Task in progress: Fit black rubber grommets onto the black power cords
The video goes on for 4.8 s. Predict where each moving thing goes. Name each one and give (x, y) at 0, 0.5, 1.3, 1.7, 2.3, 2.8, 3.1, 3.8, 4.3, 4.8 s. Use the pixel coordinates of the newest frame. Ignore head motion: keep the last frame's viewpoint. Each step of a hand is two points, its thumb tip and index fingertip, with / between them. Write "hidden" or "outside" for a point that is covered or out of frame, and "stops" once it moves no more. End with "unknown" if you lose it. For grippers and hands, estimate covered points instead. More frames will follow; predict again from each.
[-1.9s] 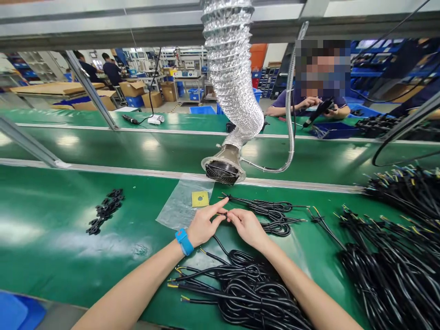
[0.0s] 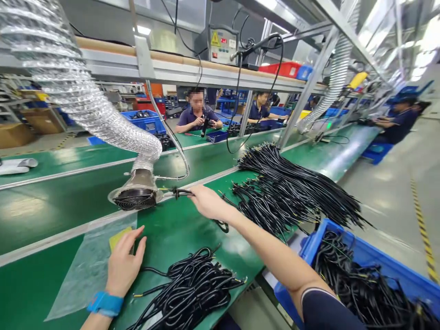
bundled black power cord: hidden hidden hidden hidden (189, 274) (214, 222) (202, 224) (184, 228) (185, 226) (180, 228)
black rubber grommet: hidden hidden hidden hidden hidden outside (9, 267) (36, 256) (68, 239) (118, 235)
left hand: (145, 237)/(145, 228) (146, 237)/(145, 229) (144, 236)/(149, 230) (124, 240)/(131, 235) outside outside (23, 261)/(19, 258) (41, 252)/(44, 250) (75, 237)/(68, 235) (117, 233)/(121, 226)
right hand: (190, 196)/(191, 199) (270, 171)/(274, 173) (219, 225)/(218, 215) (161, 323)/(158, 302) (153, 316)/(157, 321) (162, 217)/(168, 223) (150, 225)/(159, 229) (135, 233)/(134, 236) (138, 233)/(138, 235) (133, 231)/(135, 240)

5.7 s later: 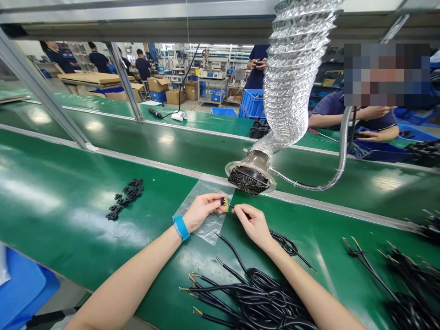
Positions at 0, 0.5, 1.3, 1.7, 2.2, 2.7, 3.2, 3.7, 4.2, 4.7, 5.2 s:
bundled black power cord: (280, 242) (282, 242) (286, 242) (287, 247) (288, 248) (326, 243) (332, 249) stops
bundled black power cord: hidden hidden hidden hidden hidden hidden (261, 289) (285, 301) (305, 247) (283, 236) (288, 243)
black rubber grommet: (223, 201) (223, 201) (232, 210) (230, 206) (232, 212) (286, 210) (270, 226) stops
black rubber grommet: hidden hidden hidden hidden hidden hidden hidden (149, 177) (177, 183) (189, 188) (220, 203)
left hand: (224, 201)/(226, 196) (224, 201)/(226, 196) (227, 211)/(237, 207) (224, 209)/(227, 187) (227, 212)/(235, 193) (180, 181)/(179, 182) (143, 182)/(142, 182) (154, 178)/(152, 169) (180, 183)/(179, 179) (195, 187)/(191, 180) (221, 202)/(222, 196)
right hand: (235, 207)/(232, 215) (235, 207)/(233, 216) (231, 210)/(233, 223) (232, 208)/(229, 214) (231, 209)/(230, 219) (286, 213)/(286, 214) (260, 243)/(273, 246) (243, 255)/(246, 260) (247, 215)/(239, 215) (233, 212)/(229, 210) (238, 210)/(231, 206)

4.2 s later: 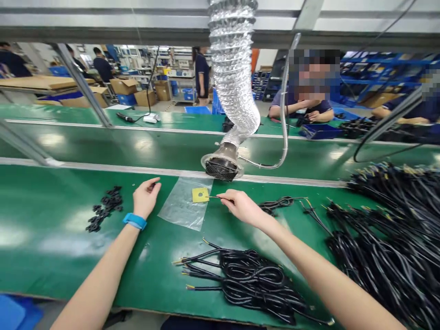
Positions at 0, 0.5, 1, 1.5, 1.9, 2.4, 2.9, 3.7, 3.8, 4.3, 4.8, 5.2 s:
bundled black power cord: (265, 212) (252, 209) (253, 212) (252, 212) (251, 211) (252, 213) (252, 214) (310, 205) (287, 210) (291, 219) stops
bundled black power cord: hidden hidden hidden hidden hidden hidden hidden hidden hidden (245, 260) (257, 228) (253, 213)
black rubber grommet: (155, 182) (167, 185) (197, 192) (197, 194) (202, 199) (207, 203) (206, 202) (265, 183) (251, 194) (241, 202) hidden hidden
left hand: (158, 183)/(158, 179) (172, 184)/(169, 178) (198, 192)/(200, 187) (199, 194)/(202, 189) (203, 198)/(202, 186) (206, 206)/(211, 191) (205, 204)/(205, 185) (184, 188)/(189, 187) (180, 187)/(185, 186) (118, 197)/(116, 198) (121, 198)/(125, 194) (126, 195)/(128, 194)
right hand: (222, 198)/(215, 200) (212, 200)/(209, 199) (214, 196)/(208, 194) (213, 196)/(207, 196) (211, 200)/(207, 199) (209, 203)/(210, 213) (209, 201)/(208, 208) (266, 185)/(266, 189) (256, 192)/(256, 196) (212, 249)/(212, 245) (228, 208)/(232, 215) (217, 206)/(221, 207)

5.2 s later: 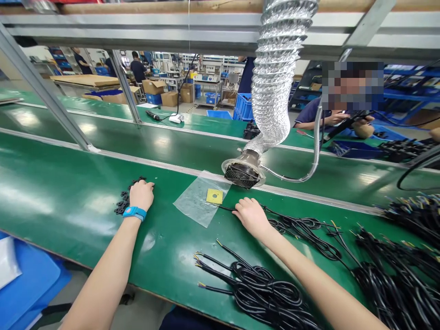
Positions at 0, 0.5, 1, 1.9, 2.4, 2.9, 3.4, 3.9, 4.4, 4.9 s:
black rubber grommet: hidden (153, 186) (178, 183) (217, 193) (218, 196) (223, 200) (229, 204) stops
left hand: (152, 186)/(153, 185) (153, 185)/(154, 184) (180, 184)/(183, 181) (219, 191)/(220, 190) (220, 193)/(220, 191) (225, 201)/(226, 197) (227, 205)/(233, 203) (226, 204)/(231, 197) (224, 204)/(226, 187) (225, 205)/(226, 185)
right hand: (234, 211)/(238, 213) (229, 199)/(224, 201) (226, 205)/(223, 203) (233, 201)/(226, 201) (230, 204)/(225, 204) (231, 202)/(228, 205) (231, 201)/(230, 211) (229, 202)/(225, 210) stops

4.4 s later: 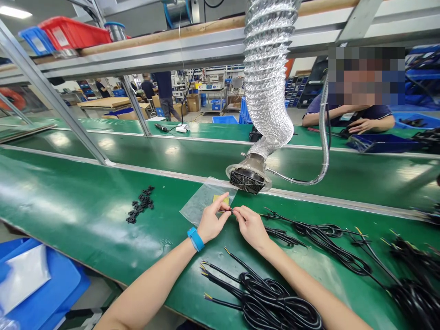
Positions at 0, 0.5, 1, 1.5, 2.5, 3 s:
bundled black power cord: (324, 229) (324, 229) (324, 229) (324, 229) (324, 229) (333, 241)
bundled black power cord: (337, 251) (337, 251) (337, 251) (337, 251) (337, 251) (322, 243)
bundled black power cord: (278, 235) (275, 232) (276, 231) (273, 229) (368, 253) (336, 251)
black rubber grommet: (231, 211) (231, 210) (231, 210) (228, 209) (312, 206) hidden
left hand: (229, 212)/(229, 194) (229, 212)/(229, 192) (229, 214)/(229, 191) (226, 213)/(228, 192) (230, 214)/(231, 204) (230, 215)/(230, 205)
right hand: (235, 210)/(230, 215) (234, 209)/(230, 215) (234, 210)/(234, 220) (233, 219)/(236, 220) (304, 215)/(303, 216) (300, 232)/(310, 229)

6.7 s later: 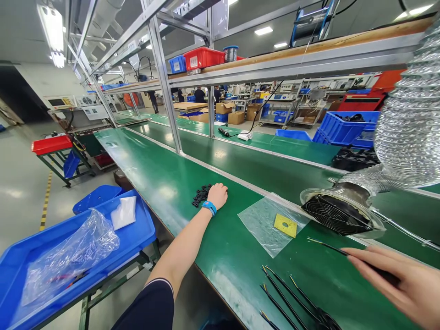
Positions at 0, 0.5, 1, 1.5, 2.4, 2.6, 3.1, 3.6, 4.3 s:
bundled black power cord: (392, 277) (366, 269) (355, 270) (355, 269) (377, 277) (379, 277) (368, 277) (372, 278) (374, 279)
black rubber grommet: hidden hidden hidden (230, 190) (300, 225) (301, 225) (303, 227) stops
left hand: (226, 191)/(226, 191) (226, 191)/(226, 191) (227, 191)/(227, 191) (233, 191)/(233, 191) (305, 223)/(303, 225) (305, 223)/(303, 225) (314, 231)/(302, 225) (305, 230)/(301, 225) (300, 231)/(308, 229)
right hand: (349, 260)/(335, 254) (313, 241)/(312, 240) (303, 238)/(300, 234) (301, 237)/(295, 236) (320, 241)/(309, 239) (320, 241)/(309, 240) (314, 241)/(306, 242) (312, 241)/(306, 242) (318, 241)/(309, 244)

